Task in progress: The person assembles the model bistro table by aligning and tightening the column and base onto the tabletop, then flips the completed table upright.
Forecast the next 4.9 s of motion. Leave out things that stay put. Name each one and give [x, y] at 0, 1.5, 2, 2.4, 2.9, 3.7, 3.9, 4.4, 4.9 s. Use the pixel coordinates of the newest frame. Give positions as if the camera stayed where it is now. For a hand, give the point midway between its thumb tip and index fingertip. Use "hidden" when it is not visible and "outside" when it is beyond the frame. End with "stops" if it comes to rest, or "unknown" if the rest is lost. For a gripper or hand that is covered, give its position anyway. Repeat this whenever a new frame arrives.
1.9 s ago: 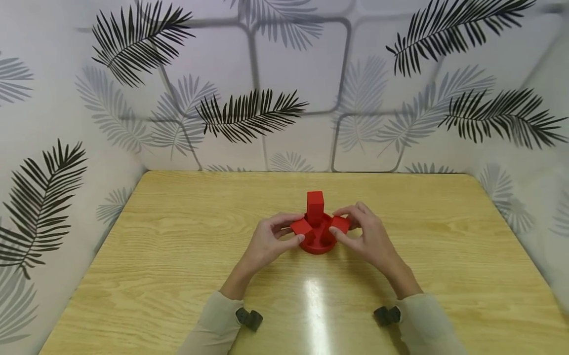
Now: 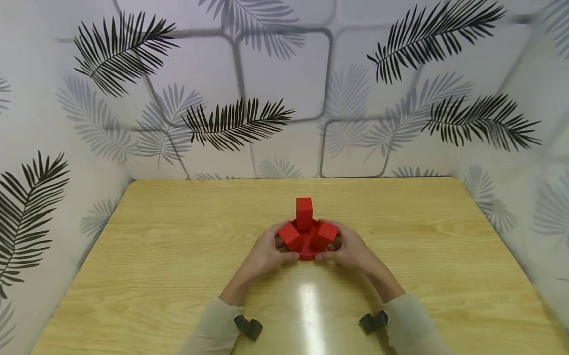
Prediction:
red round three-legged model table: [307, 242] [300, 236] [297, 223] [300, 221] [302, 217] [300, 227] stops
red block-shaped table leg: [325, 236] [315, 220] [314, 208] [317, 201] [318, 200] hidden hidden hidden hidden
left hand: [296, 232] [288, 228] [284, 223] stops
right hand: [316, 233] [314, 233] [313, 225] [315, 220] [318, 216] [313, 219] stops

